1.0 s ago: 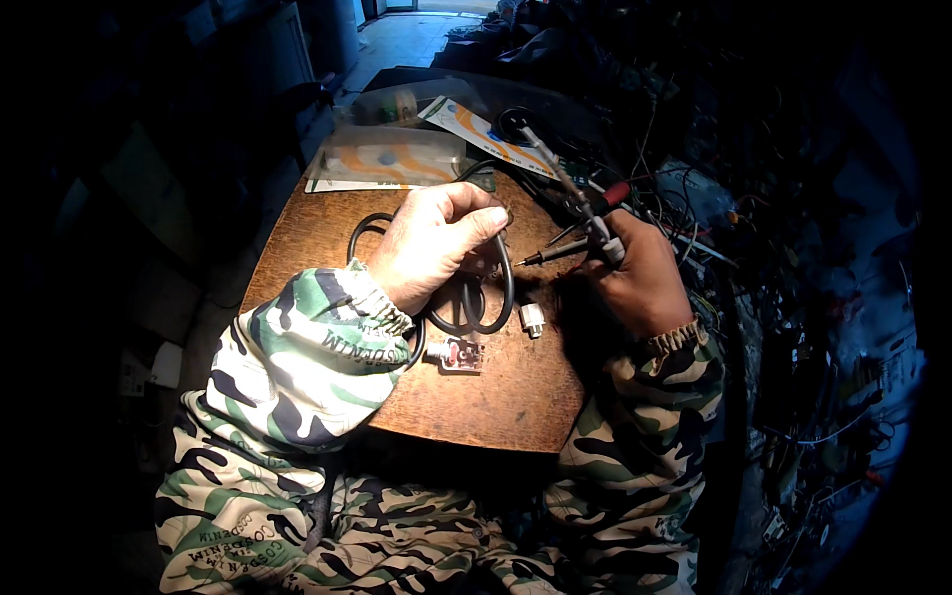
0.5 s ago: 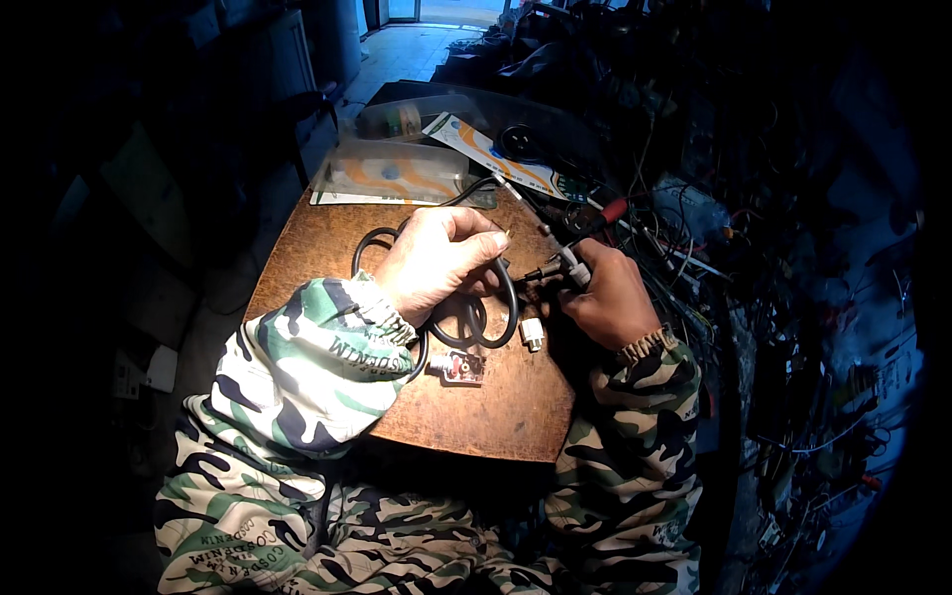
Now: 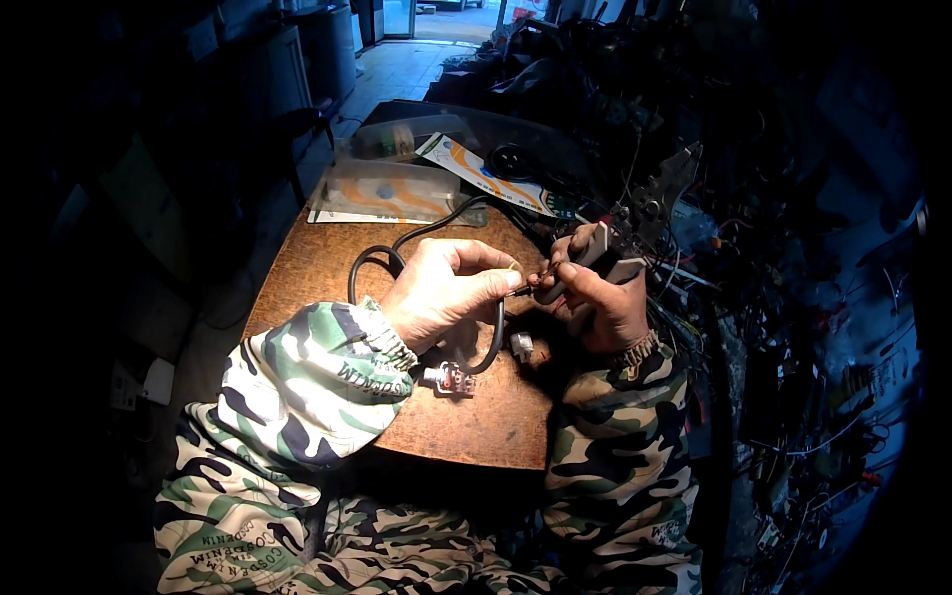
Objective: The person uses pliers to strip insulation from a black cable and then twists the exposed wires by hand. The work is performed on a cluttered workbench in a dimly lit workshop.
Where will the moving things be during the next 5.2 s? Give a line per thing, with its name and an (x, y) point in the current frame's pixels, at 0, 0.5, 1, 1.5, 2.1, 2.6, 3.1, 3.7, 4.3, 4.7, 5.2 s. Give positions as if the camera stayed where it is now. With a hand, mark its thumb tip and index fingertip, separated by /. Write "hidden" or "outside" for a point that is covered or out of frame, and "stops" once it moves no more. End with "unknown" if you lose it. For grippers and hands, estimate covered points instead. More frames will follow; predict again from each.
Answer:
wire stripper pliers with grey handles: (622, 231) (609, 233) (611, 234) (617, 231) (599, 222) (607, 227) (609, 235) (566, 229) (513, 244) (494, 252) (489, 252)
left hand: (521, 279)/(515, 271) (515, 283)/(514, 272) (521, 284)/(516, 271) (521, 276)/(523, 274) (507, 279)/(501, 276) (515, 283)/(509, 277) (518, 288)/(516, 279) (498, 268)/(502, 263) (497, 276)/(506, 263) (496, 279)/(505, 265) (495, 285)/(502, 266)
right hand: (566, 263)/(571, 249) (544, 263)/(554, 246) (543, 261)/(553, 243) (552, 248)/(564, 233) (536, 253)/(542, 237) (543, 257)/(550, 240) (545, 264)/(551, 247) (557, 276)/(564, 226) (533, 297)/(543, 226) (518, 303)/(531, 236) (513, 302)/(531, 239)

